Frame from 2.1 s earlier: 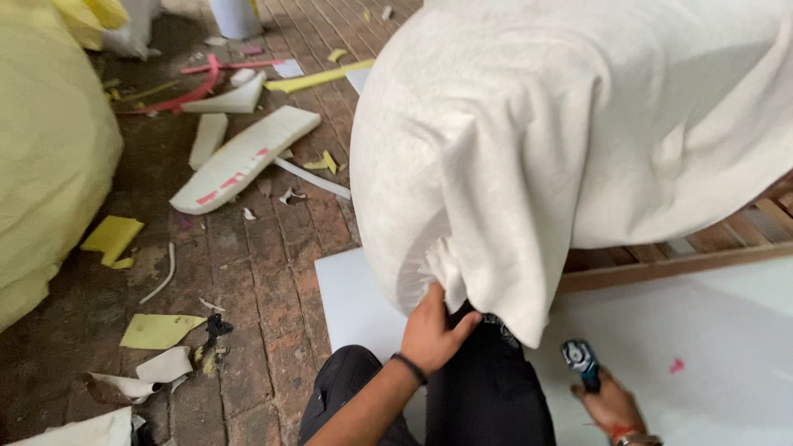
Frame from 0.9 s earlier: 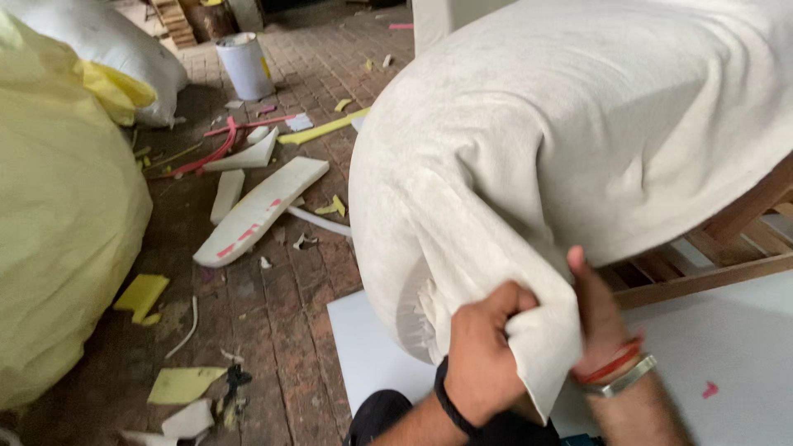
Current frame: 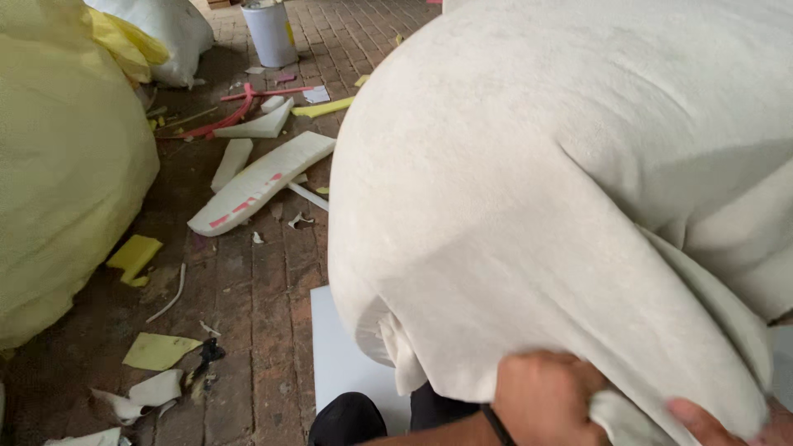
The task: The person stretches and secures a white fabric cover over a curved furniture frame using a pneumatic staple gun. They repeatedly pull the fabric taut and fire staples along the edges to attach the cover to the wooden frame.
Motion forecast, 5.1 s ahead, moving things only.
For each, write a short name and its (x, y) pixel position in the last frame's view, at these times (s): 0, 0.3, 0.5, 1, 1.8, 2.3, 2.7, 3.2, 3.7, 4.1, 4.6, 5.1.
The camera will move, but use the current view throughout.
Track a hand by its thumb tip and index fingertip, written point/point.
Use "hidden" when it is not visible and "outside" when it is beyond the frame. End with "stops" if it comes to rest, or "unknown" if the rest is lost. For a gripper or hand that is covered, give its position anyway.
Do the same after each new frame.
white fabric cover: (570, 198) (535, 165) (527, 162) (544, 166) (556, 161) (569, 162) (578, 176) (519, 170) (506, 167) (495, 168) (505, 166) (500, 172)
blue pneumatic staple gun: outside outside outside outside (583, 405) (434, 302) (411, 321) (449, 318) (459, 326) (455, 334) (458, 338) (420, 353)
left hand: (604, 410)/(606, 384) (546, 301)/(543, 282) (540, 288)/(538, 272) (548, 284)/(538, 275) (545, 308)/(544, 288) (547, 302)/(553, 291) (552, 312)/(561, 300) (421, 325)/(433, 297) (439, 327)/(414, 286) (405, 290)/(400, 277) (402, 318)/(400, 303) (413, 310)/(417, 284)
right hand: (676, 370)/(702, 357) (566, 258)/(580, 243) (551, 306)/(558, 301) outside (604, 425)/(629, 345) (528, 321)/(542, 278) (502, 343)/(524, 295) (524, 304)/(541, 275) (517, 290)/(533, 285) (503, 285)/(521, 289) (506, 286)/(527, 290) (493, 285)/(510, 288)

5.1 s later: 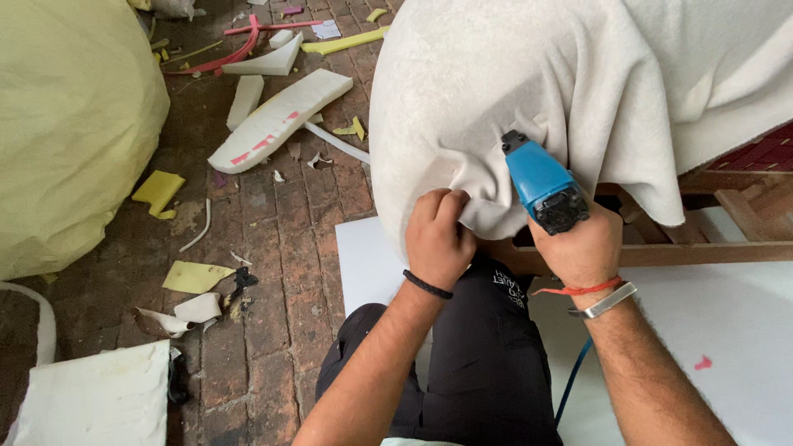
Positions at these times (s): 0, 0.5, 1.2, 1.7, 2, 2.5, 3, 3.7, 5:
white fabric cover: (555, 87) (545, 86) (567, 100) (575, 100) (569, 92) (562, 95) (563, 98) (552, 146) (542, 100)
blue pneumatic staple gun: (544, 186) (547, 186) (513, 225) (511, 213) (519, 215) (531, 214) (519, 252) (479, 347) (481, 345)
left hand: (458, 223)/(463, 198) (495, 209)/(490, 211) (514, 215)/(512, 205) (523, 217)/(519, 205) (475, 228)/(467, 196) (495, 243)/(497, 202) (505, 234)/(509, 209) (448, 244)/(463, 207) (405, 189)/(391, 136)
right hand: (534, 201)/(549, 204) (532, 206)/(547, 208) (517, 244)/(537, 204) (518, 237)/(534, 204) (525, 234)/(543, 201) (534, 232)/(541, 200) (546, 293)/(552, 244) (474, 389)/(463, 346) (467, 181)/(485, 189)

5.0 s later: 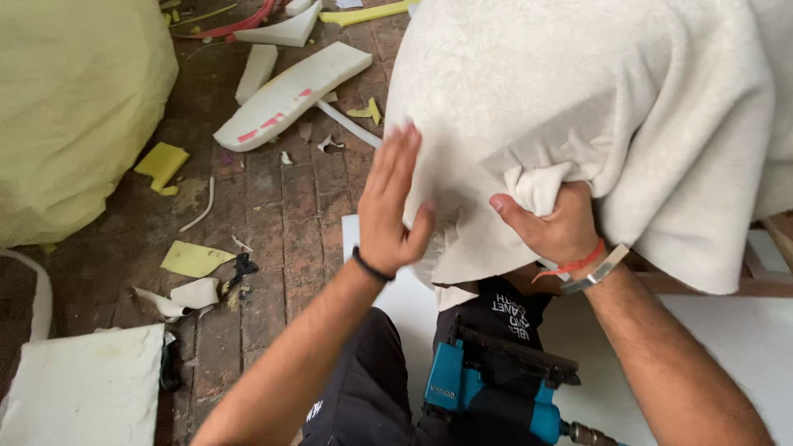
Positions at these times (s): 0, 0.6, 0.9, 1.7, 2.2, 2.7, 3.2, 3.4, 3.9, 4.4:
white fabric cover: (601, 111) (606, 117) (617, 117) (642, 127) (648, 117) (647, 129) (640, 124) (651, 113) (651, 99) (722, 63)
blue pneumatic staple gun: (493, 387) (493, 387) (493, 387) (517, 375) (544, 261) (513, 270) (526, 267) (564, 277) (613, 270) (516, 362)
left hand: (423, 204)/(412, 142) (502, 200)/(500, 144) (521, 235)/(536, 186) (535, 259)/(556, 207) (549, 270)/(562, 226) (543, 253)/(560, 211) (539, 270)/(558, 239) (534, 265)/(550, 224) (524, 263)/(544, 214) (516, 220)/(533, 164)
right hand: (496, 200)/(517, 210) (510, 215)/(519, 202) (531, 211)/(535, 196) (516, 409)/(535, 362) (553, 294)/(568, 245) (527, 306)/(536, 252) (534, 297)/(552, 252) (568, 302)/(590, 254) (587, 291)/(610, 266) (529, 393)/(527, 338)

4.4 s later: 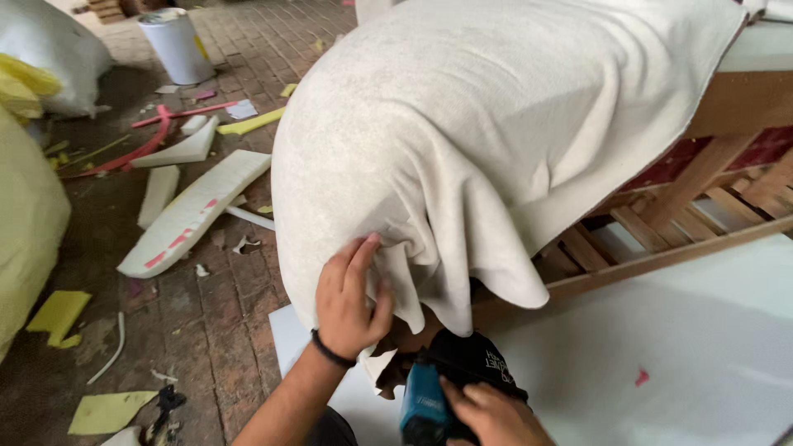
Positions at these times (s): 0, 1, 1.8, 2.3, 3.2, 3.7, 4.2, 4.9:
white fabric cover: (465, 149) (484, 146) (483, 125) (471, 131) (465, 135) (479, 134) stops
blue pneumatic staple gun: (436, 403) (483, 401) (483, 401) (483, 401) (483, 401) (453, 367) (536, 191) (475, 173)
left hand: (379, 284)/(371, 240) (432, 223)/(452, 205) (504, 265)/(491, 265) (501, 287)/(497, 286) (473, 222)/(485, 205) (470, 224)/(492, 200) (475, 238)/(487, 219) (479, 226)/(490, 200)
right hand: (457, 429)/(442, 377) (523, 242)/(480, 223) (467, 181)/(489, 215) (481, 238)/(482, 235) (494, 238)/(498, 224) (446, 419)/(438, 364) (507, 268)/(518, 236) (467, 252)/(473, 214)

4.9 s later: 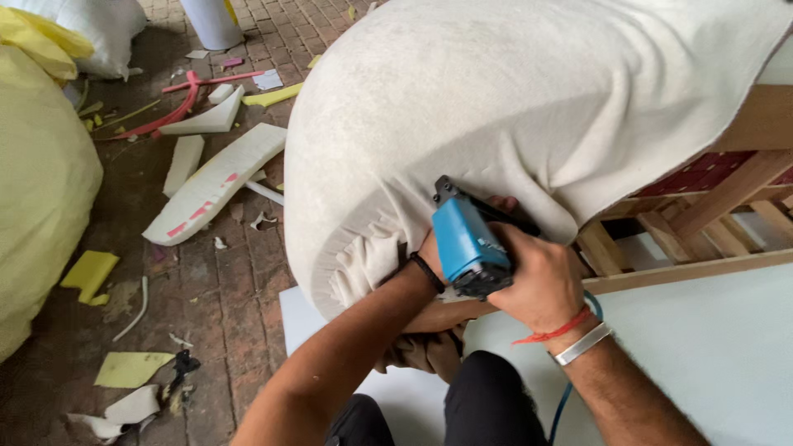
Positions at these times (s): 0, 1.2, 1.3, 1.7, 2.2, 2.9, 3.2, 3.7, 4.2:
white fabric cover: (502, 130) (479, 124) (478, 124) (494, 133) (504, 132) (510, 140) (511, 125) (493, 114) (488, 128)
blue pneumatic staple gun: (471, 242) (495, 222) (492, 220) (457, 226) (396, 245) (365, 258) (515, 253) (653, 203) (674, 195)
left hand: (494, 233)/(509, 206) (433, 236)/(429, 226) (441, 242)/(442, 230) (447, 237)/(449, 237) (462, 250)/(459, 234) (455, 259)/(462, 245) (454, 262)/(466, 242) (499, 210)/(528, 180) (522, 264)/(530, 237)
right hand: (476, 265)/(487, 226) (483, 240)/(497, 249) (483, 241)/(495, 244) (490, 271)/(499, 232) (465, 273)/(475, 234) (440, 293)/(455, 247) (516, 271)/(541, 267) (559, 212)/(570, 188) (558, 217)/(569, 193)

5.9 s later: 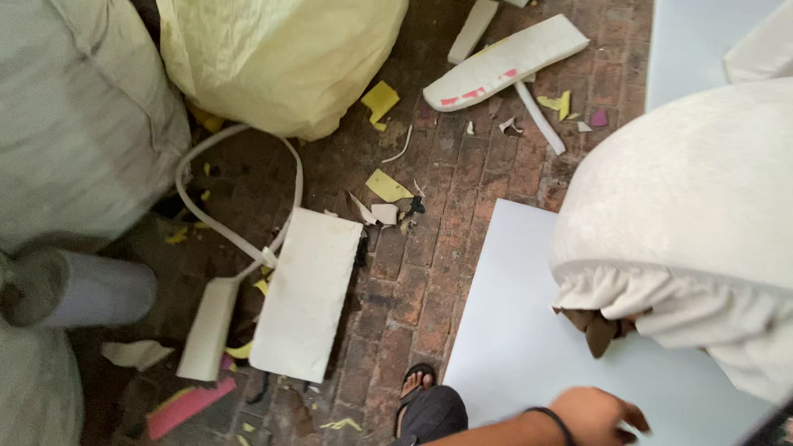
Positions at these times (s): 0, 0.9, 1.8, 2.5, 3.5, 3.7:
left hand: (639, 445)/(646, 420) outside unknown

